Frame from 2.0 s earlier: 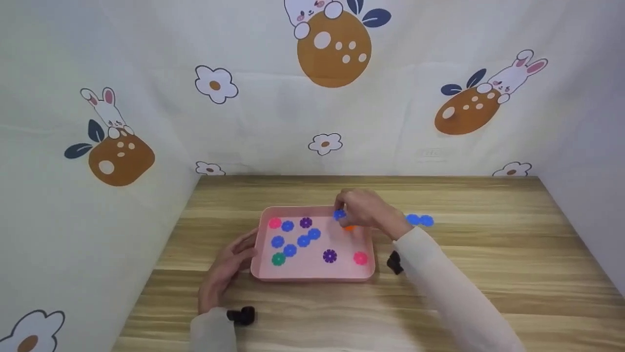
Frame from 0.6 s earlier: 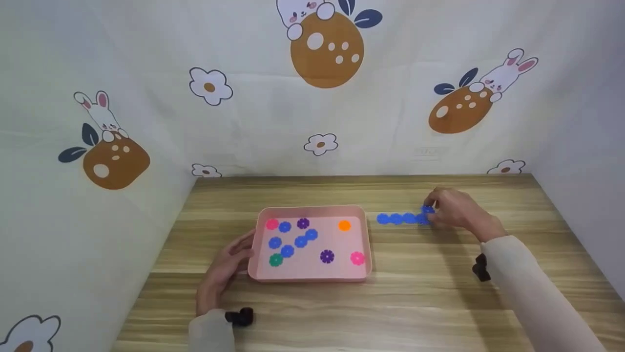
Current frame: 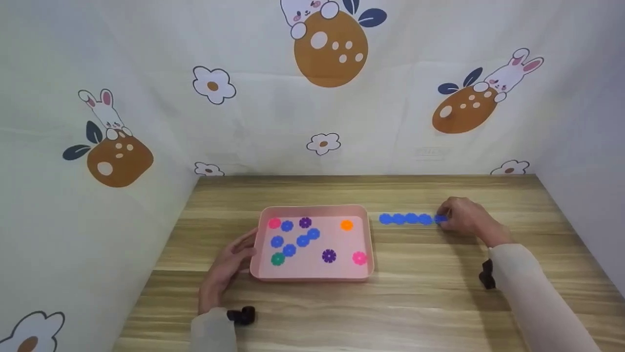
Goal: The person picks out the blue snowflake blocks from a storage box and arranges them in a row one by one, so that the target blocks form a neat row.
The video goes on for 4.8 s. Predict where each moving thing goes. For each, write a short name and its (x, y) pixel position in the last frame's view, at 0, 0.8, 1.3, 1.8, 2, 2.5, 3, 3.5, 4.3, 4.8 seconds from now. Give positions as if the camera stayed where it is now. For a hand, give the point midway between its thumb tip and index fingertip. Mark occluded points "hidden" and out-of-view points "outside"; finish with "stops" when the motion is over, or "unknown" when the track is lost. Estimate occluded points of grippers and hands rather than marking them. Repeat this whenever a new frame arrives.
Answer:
right hand: (436, 223) (414, 208) (362, 197) (321, 215) (311, 223) (306, 235) (308, 235) (308, 236) (307, 239) (305, 240)

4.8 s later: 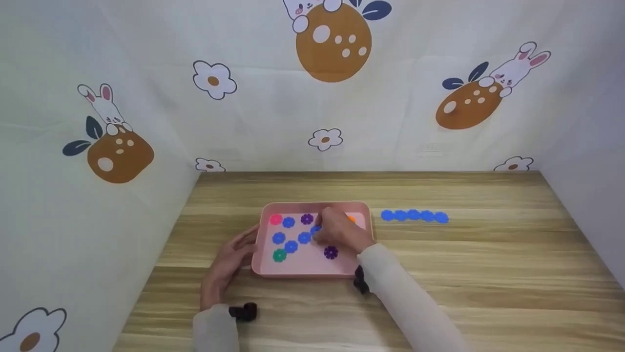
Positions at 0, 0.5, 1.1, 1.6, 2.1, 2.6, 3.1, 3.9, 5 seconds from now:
blue snowflake block: (316, 231) (313, 221) (345, 211) (385, 207) (430, 208) (453, 214) (456, 218) stops
right hand: (307, 236) (308, 226) (341, 216) (383, 211) (428, 212) (451, 219) (453, 223) (445, 208) (342, 202)

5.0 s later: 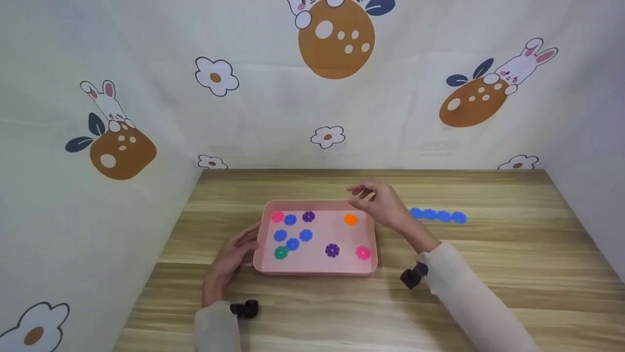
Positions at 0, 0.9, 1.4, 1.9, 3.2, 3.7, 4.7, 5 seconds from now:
blue snowflake block: (306, 235) (306, 235) (306, 235) (306, 235) (306, 237) (309, 236) (352, 213) (378, 209)
right hand: (344, 200) (301, 230) (299, 235) (299, 238) (299, 243) (302, 241) (347, 217) (371, 214)

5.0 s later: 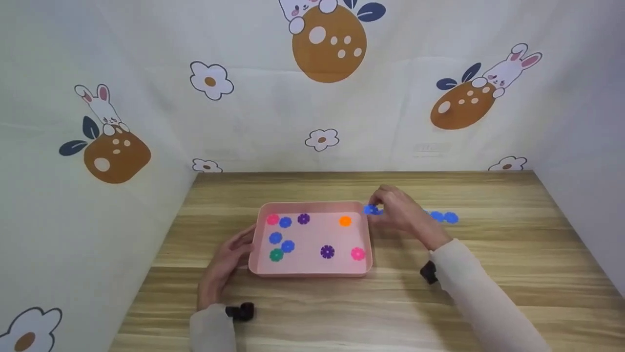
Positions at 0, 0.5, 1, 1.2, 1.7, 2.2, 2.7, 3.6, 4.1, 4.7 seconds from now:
blue snowflake block: (372, 210) (419, 209) (455, 212) (463, 215) stops
right hand: (365, 216) (414, 214) (449, 218) (458, 220) (461, 222) (445, 207) (387, 198) (294, 224) (283, 241) (281, 248)

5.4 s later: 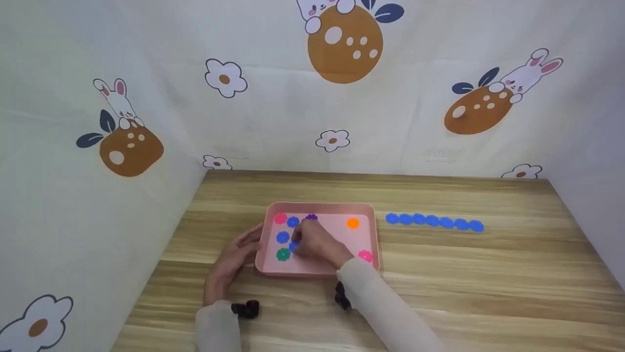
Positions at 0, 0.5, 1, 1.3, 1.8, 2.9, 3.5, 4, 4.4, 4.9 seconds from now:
blue snowflake block: (294, 246) (295, 247) (295, 246) (295, 245) (304, 236) (390, 204) (452, 204) (488, 217) (490, 225) (491, 225)
right hand: (288, 248) (289, 249) (288, 251) (288, 251) (296, 241) (386, 210) (446, 208) (483, 220) (487, 229) (487, 229)

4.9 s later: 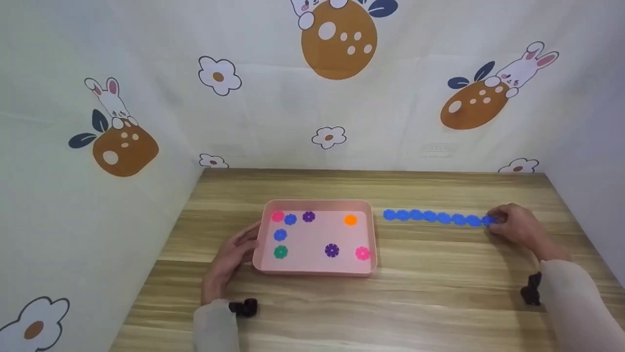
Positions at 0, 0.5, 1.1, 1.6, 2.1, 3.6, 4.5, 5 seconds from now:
right hand: (484, 224) (466, 202) (385, 191) (331, 207) (284, 227) (274, 238) stops

